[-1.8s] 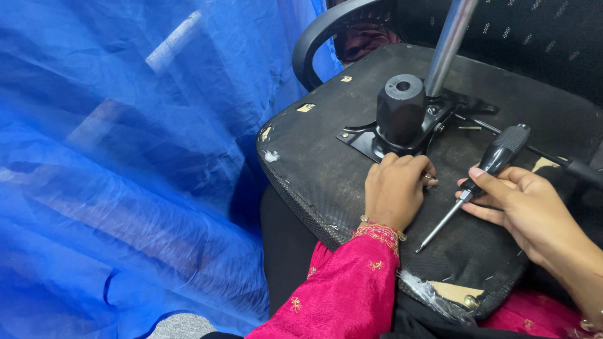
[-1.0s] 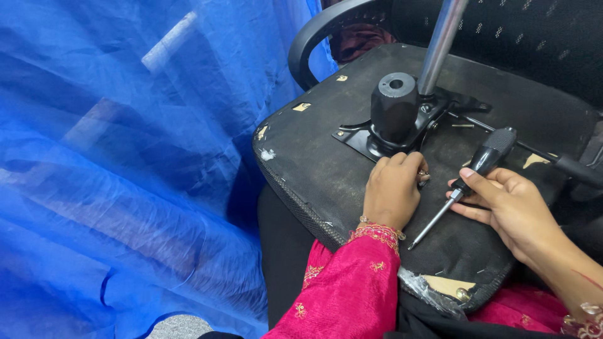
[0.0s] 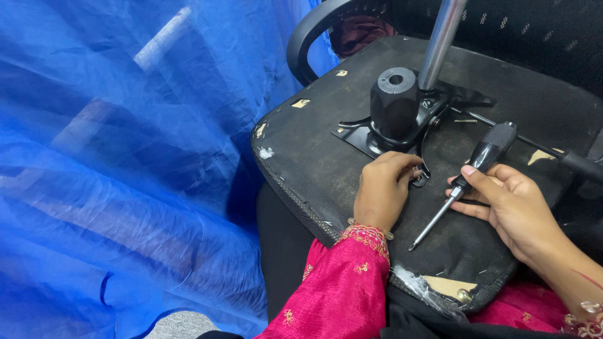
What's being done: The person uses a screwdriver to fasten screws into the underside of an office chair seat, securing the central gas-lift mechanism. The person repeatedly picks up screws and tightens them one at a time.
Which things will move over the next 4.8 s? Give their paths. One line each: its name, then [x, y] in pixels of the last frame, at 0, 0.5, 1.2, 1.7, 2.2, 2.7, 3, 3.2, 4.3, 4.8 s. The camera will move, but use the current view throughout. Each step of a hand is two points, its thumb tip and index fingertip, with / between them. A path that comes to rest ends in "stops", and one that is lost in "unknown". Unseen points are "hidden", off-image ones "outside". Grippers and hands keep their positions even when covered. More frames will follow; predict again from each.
left hand: [410, 167]/[418, 159] [409, 180]/[428, 168] [415, 175]/[428, 162] [426, 174]/[421, 170] [429, 174]/[419, 168] [421, 175]/[427, 169] [426, 171]/[422, 169] [427, 171]/[422, 166] [430, 175]/[421, 169] [434, 179]/[416, 168]

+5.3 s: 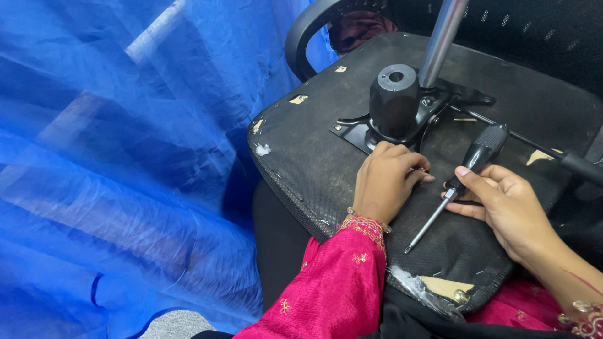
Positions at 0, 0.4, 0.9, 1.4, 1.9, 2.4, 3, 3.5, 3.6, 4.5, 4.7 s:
black-handled screwdriver: [464, 178] [466, 178] [479, 194] [412, 130] [373, 39] [356, 39] [347, 45] [345, 45] stops
silver screw: [422, 169] [421, 171] [403, 175] stops
left hand: [429, 176]/[424, 168] [432, 178]/[423, 168] [373, 149]/[361, 138] [349, 135]/[348, 133] [325, 101]/[324, 96] [338, 103]/[330, 85] [329, 112]/[324, 97] [330, 110]/[327, 102] [329, 108]/[326, 101] [346, 65]/[338, 59] [346, 63]/[342, 67]
right hand: [465, 169]/[459, 179] [467, 169]/[462, 178] [468, 198]/[479, 196] [416, 135]/[409, 120] [369, 42]/[373, 29] [349, 47]/[353, 37] [342, 53]/[341, 44] [339, 56]/[339, 48] [337, 56]/[338, 48] [330, 55]/[335, 48] [323, 57]/[343, 43]

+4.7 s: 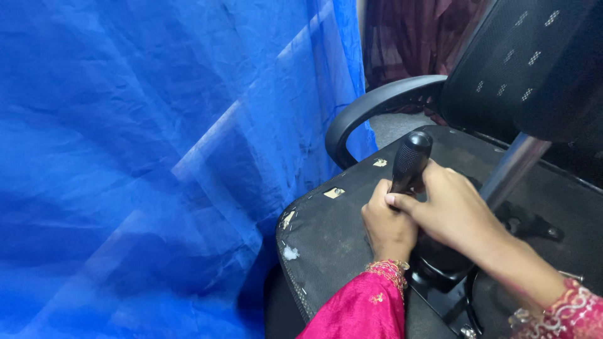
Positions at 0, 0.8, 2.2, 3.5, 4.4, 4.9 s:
black-handled screwdriver: [402, 179] [402, 183] [398, 169] [413, 193] [408, 197] [427, 191]
left hand: [406, 192]/[400, 193] [410, 198]/[408, 196] [412, 181]/[410, 190] [422, 189]/[409, 188] [430, 191]/[413, 198] [440, 206]/[426, 207]
right hand: [384, 198]/[405, 177] [407, 177]/[400, 140] [391, 178]/[382, 158] [385, 151]/[404, 192] [421, 132]/[412, 173] [417, 143]/[429, 185]

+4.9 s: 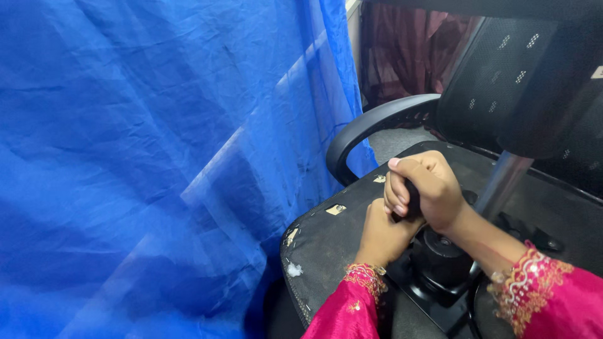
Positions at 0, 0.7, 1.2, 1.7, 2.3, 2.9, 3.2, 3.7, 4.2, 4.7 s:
black-handled screwdriver: [409, 204] [387, 222] [378, 233] [381, 244] [400, 217] [385, 216] [397, 211] [388, 221] [386, 214] [393, 209]
left hand: [423, 217]/[411, 218] [408, 213]/[400, 218] [402, 231]/[388, 227] [402, 235]/[389, 234] [408, 223]/[403, 221] [402, 211]/[394, 218] [409, 216]/[402, 219] [405, 212]/[391, 214] [411, 214]/[401, 207] [410, 199]/[402, 198]
right hand: [395, 163]/[407, 200] [386, 171]/[376, 207] [361, 196]/[382, 240] [380, 198]/[376, 244] [401, 162]/[408, 204] [365, 177]/[376, 214] [389, 157]/[412, 200] [407, 158]/[398, 196] [349, 171]/[395, 198] [390, 142]/[398, 186]

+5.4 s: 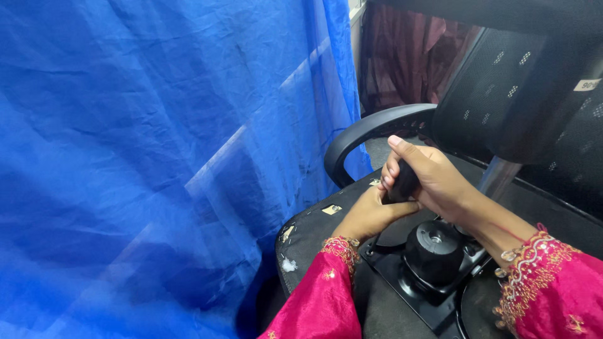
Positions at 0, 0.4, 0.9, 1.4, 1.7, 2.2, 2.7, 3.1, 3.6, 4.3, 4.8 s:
black-handled screwdriver: [398, 192] [385, 195] [382, 193] [379, 198] [384, 192] [388, 199] [391, 207] [383, 209] [385, 201] [393, 196] [400, 191]
left hand: [418, 207]/[411, 199] [402, 214]/[392, 210] [396, 209]/[389, 202] [392, 211]/[387, 207] [397, 211]/[399, 207] [385, 222]/[388, 223] [392, 218]/[396, 211] [397, 219]/[395, 215] [394, 218]/[393, 220] [398, 220]/[394, 227] [402, 218]/[395, 223]
right hand: [398, 141]/[396, 174] [396, 175]/[375, 169] [381, 189]/[386, 173] [377, 194]/[372, 176] [371, 189]/[395, 182] [367, 179]/[381, 195] [382, 179]/[397, 187] [363, 192]/[376, 202] [361, 180]/[371, 190] [390, 147]/[392, 191] [413, 144]/[398, 176]

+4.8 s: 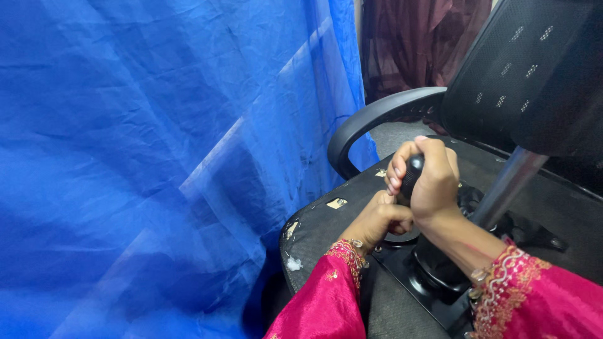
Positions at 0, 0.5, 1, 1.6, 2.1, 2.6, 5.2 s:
black-handled screwdriver: [407, 188] [397, 193] [406, 186] [390, 182] [399, 199] [408, 189] hidden
silver screw: hidden hidden hidden hidden hidden [474, 337] outside
left hand: [408, 215]/[401, 221] [412, 193]/[402, 200] [426, 202]/[412, 202] [416, 198]/[406, 199] [418, 195]/[404, 194] [429, 200]/[410, 195] outside
right hand: [421, 137]/[405, 173] [385, 143]/[397, 180] [425, 136]/[404, 168] [378, 132]/[396, 167] [396, 147]/[398, 186] [426, 129]/[415, 157] outside

